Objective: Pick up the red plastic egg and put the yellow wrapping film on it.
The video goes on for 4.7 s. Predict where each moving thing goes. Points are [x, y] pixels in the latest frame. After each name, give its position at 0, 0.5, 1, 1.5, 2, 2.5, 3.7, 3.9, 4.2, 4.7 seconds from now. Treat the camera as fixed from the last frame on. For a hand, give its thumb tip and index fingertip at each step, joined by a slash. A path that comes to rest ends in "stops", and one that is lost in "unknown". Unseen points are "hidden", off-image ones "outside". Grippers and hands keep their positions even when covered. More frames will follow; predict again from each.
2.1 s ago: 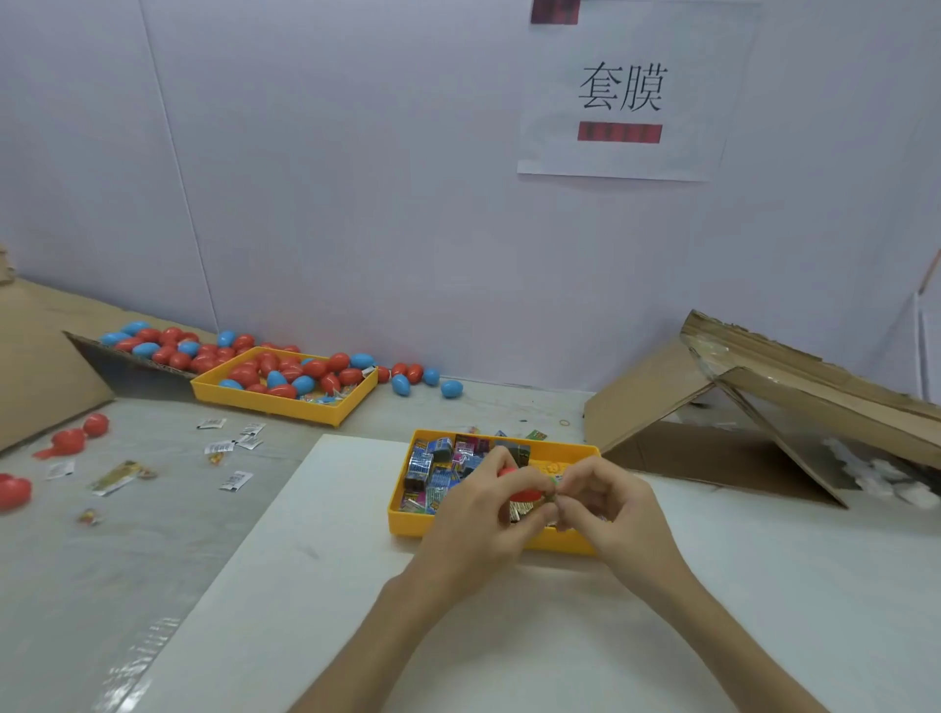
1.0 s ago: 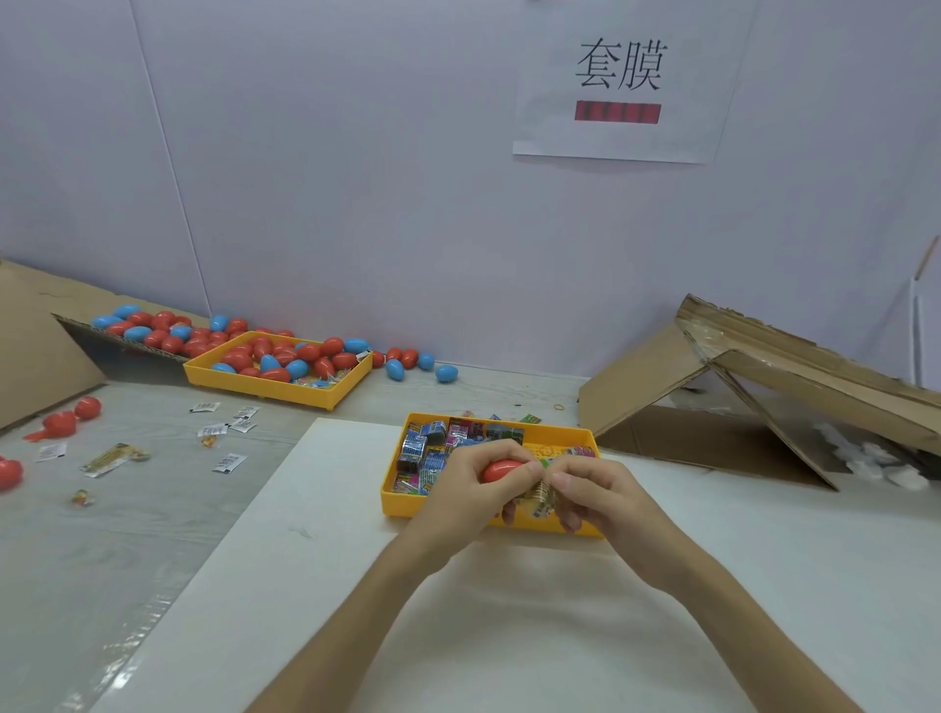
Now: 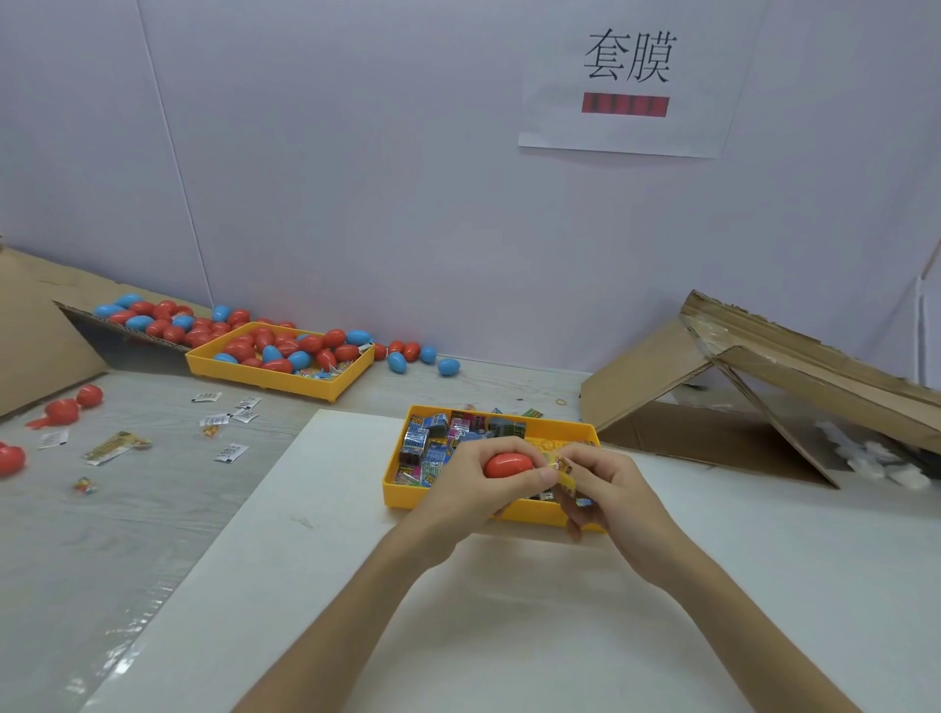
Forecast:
red plastic egg: [509, 466] [511, 471] [518, 477] [509, 475] [512, 482] [500, 432] [521, 443] stops
yellow wrapping film: [562, 472] [561, 476] [568, 475] [550, 500] [548, 510] [566, 459] [555, 452] [561, 445] [558, 444] [552, 446]
left hand: [560, 473]/[554, 468] [552, 490]/[549, 483] [563, 484]/[548, 496] [553, 474]/[537, 498] [558, 485]/[549, 504] [493, 410]/[545, 408] [532, 451]/[536, 417] [536, 453]/[533, 427] [531, 447]/[530, 427] [528, 441]/[533, 431]
right hand: [549, 459]/[538, 483] [568, 473]/[566, 477] [569, 463]/[555, 462] [548, 469]/[530, 493] [543, 464]/[550, 519] [578, 459]/[563, 462] [578, 453]/[560, 441] [584, 448]/[567, 431] [578, 456]/[558, 442] [582, 464]/[561, 451]

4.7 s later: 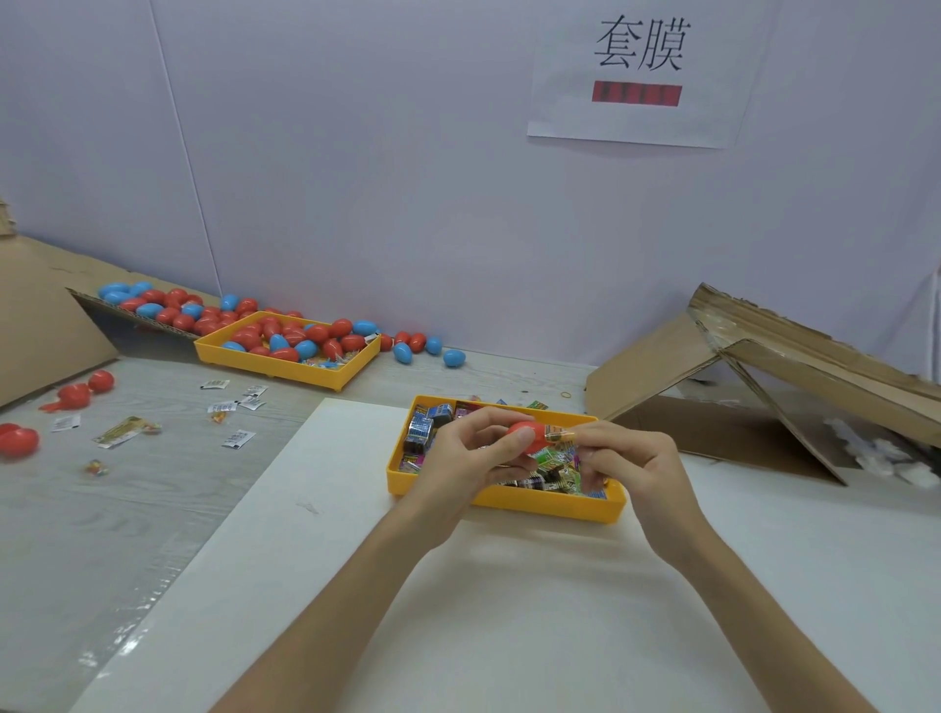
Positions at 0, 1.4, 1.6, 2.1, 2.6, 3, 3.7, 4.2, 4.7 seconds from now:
red plastic egg: [528, 435] [523, 440] [521, 440] [520, 439] [519, 442] [527, 439] [496, 418] [500, 422] [514, 435]
left hand: [531, 431]/[536, 421] [534, 450]/[536, 407] [533, 449]/[535, 413] [536, 442]/[537, 415] [527, 441]/[535, 427] [522, 434]/[529, 419] [484, 410]/[494, 399] [488, 414]/[500, 404] [506, 426]/[517, 418]
right hand: [585, 455]/[564, 442] [559, 466]/[530, 443] [560, 467]/[532, 442] [570, 464]/[542, 452] [574, 458]/[542, 446] [595, 447]/[569, 439] [573, 457]/[555, 460] [560, 454]/[539, 442] [593, 444]/[571, 432]

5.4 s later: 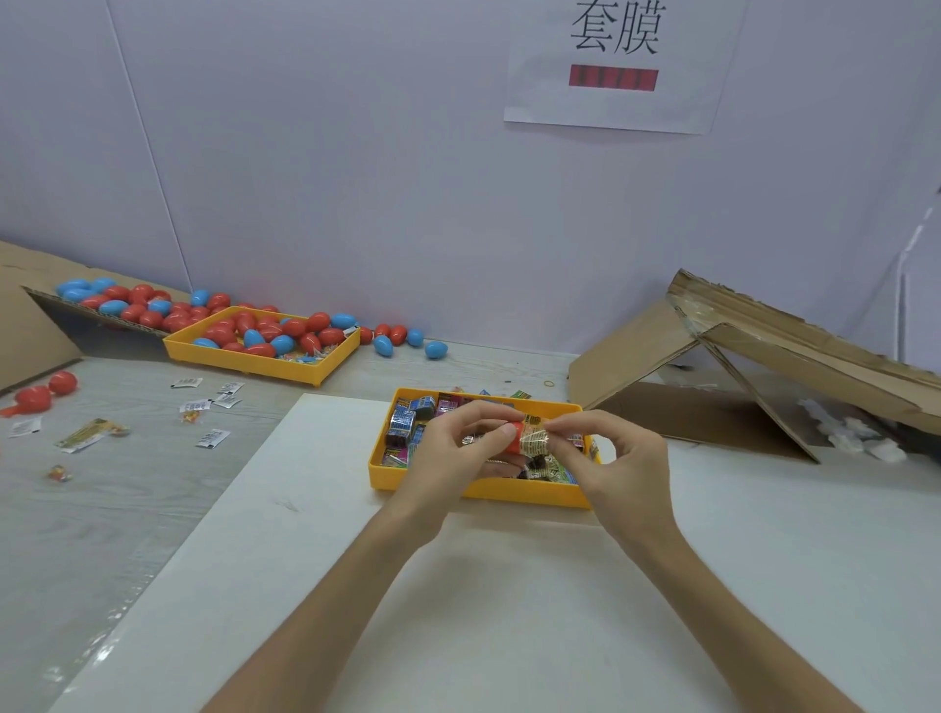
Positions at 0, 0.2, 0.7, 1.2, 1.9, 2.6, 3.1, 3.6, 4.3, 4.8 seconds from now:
left hand: [512, 427]/[524, 419] [512, 425]/[521, 416] [498, 413]/[512, 403] [505, 417]/[518, 407] [523, 434]/[523, 418] [532, 437]/[528, 419] [538, 445]/[526, 422] [523, 432]/[522, 426] [515, 428]/[525, 413] [514, 427]/[522, 413]
right hand: [545, 437]/[546, 427] [548, 436]/[549, 426] [561, 429]/[561, 427] [546, 435]/[550, 410] [544, 429]/[553, 409] [550, 439]/[556, 415] [553, 436]/[558, 417] [542, 437]/[548, 430] [528, 441]/[550, 394] [524, 448]/[540, 402]

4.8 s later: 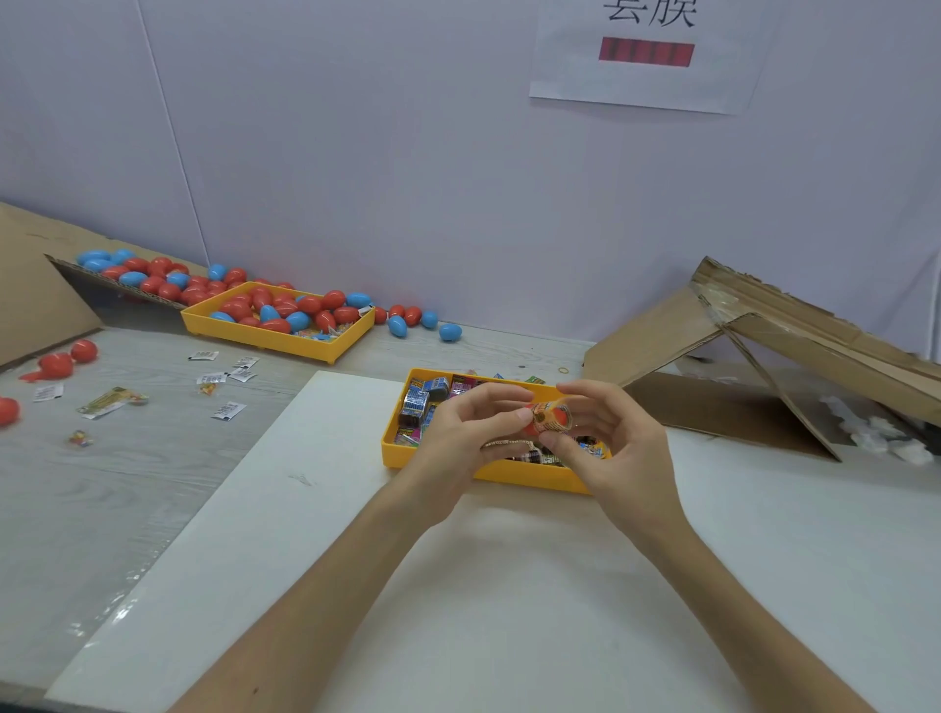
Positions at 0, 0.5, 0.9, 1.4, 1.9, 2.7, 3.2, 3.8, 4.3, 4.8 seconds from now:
red plastic egg: [545, 419] [546, 421] [548, 424] [544, 424] [537, 418] [547, 426] [557, 443] [548, 415] [545, 409] [556, 421]
yellow wrapping film: [551, 416] [549, 419] [550, 421] [553, 426] [537, 418] [552, 426] [562, 442] [553, 414] [554, 407] [565, 419]
left hand: [530, 410]/[539, 397] [531, 415]/[536, 402] [536, 412]/[552, 402] [543, 409]/[555, 399] [528, 407]/[554, 386] [543, 422]/[559, 383] [557, 450]/[565, 401] [539, 409]/[557, 385] [538, 400]/[558, 381] [544, 420]/[560, 391]
right hand: [540, 432]/[558, 386] [539, 440]/[552, 392] [539, 440]/[545, 404] [537, 440]/[540, 400] [531, 440]/[532, 396] [571, 407]/[550, 400] [561, 423]/[562, 425] [564, 418]/[546, 402] [557, 410]/[551, 385] [575, 392]/[557, 403]

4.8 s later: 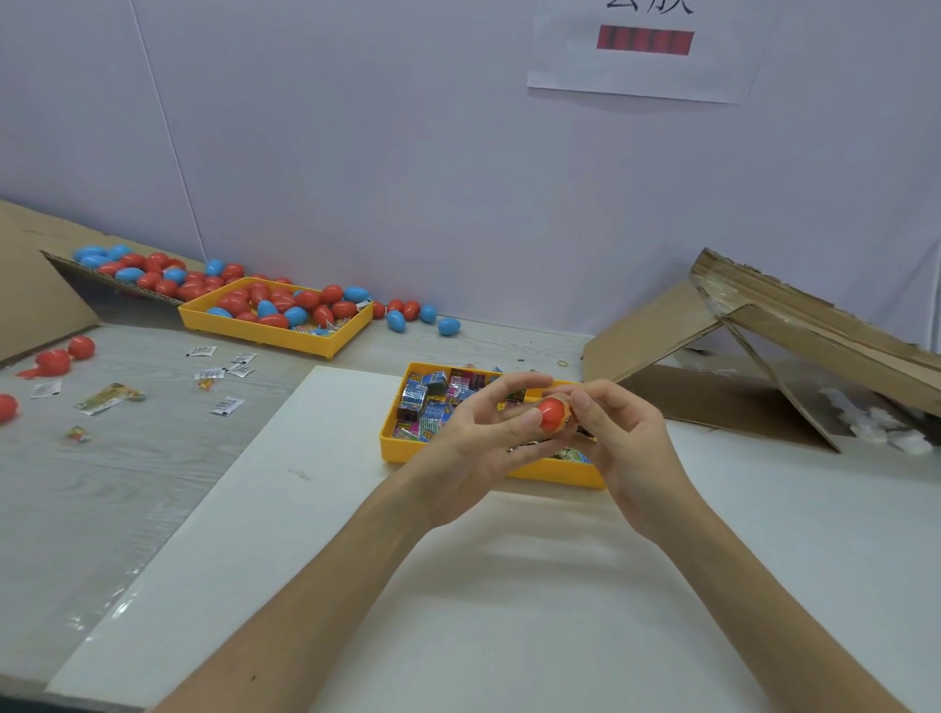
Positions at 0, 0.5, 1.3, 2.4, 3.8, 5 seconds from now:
red plastic egg: [554, 413] [544, 408] [544, 405] [547, 406] [541, 412] [556, 360]
yellow wrapping film: [563, 412] [550, 408] [550, 403] [547, 406] [546, 411] [561, 365]
left hand: [542, 413]/[559, 383] [542, 400]/[556, 395] [532, 397]/[554, 391] [527, 396]/[533, 408] [547, 417]/[546, 403] [485, 412]/[494, 407]
right hand: [573, 384]/[555, 395] [565, 405]/[547, 391] [576, 388]/[551, 382] [543, 426]/[556, 376] [555, 424]/[551, 393] [573, 364]/[556, 364]

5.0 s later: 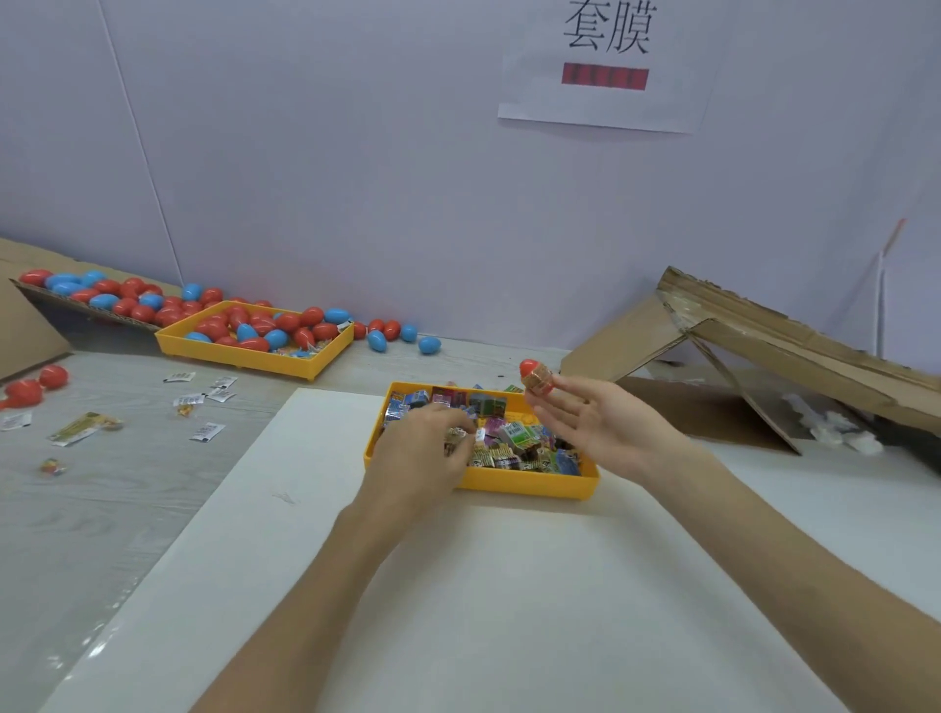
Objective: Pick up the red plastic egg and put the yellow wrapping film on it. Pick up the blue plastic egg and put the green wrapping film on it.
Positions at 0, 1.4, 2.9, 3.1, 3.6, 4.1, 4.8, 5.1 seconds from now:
blue plastic egg: [376, 341] [376, 341] [441, 324] [511, 383] [512, 415] [496, 393] [473, 404] [470, 405]
green wrapping film: hidden hidden hidden [520, 433] [557, 415] [541, 418] [525, 419] [525, 424]
left hand: [467, 429]/[475, 423] [449, 414]/[457, 413] [448, 333]/[451, 323] [522, 392]/[518, 402] [528, 416]/[514, 435] [541, 416]/[517, 400] [515, 410]/[500, 406] [515, 413]/[496, 415]
right hand: [550, 379]/[534, 380] [534, 443]/[531, 445] [534, 444]/[523, 447] [533, 447]/[520, 445] [571, 408]/[561, 405] [547, 414]/[538, 392] [536, 426]/[522, 399] [539, 429]/[519, 407]

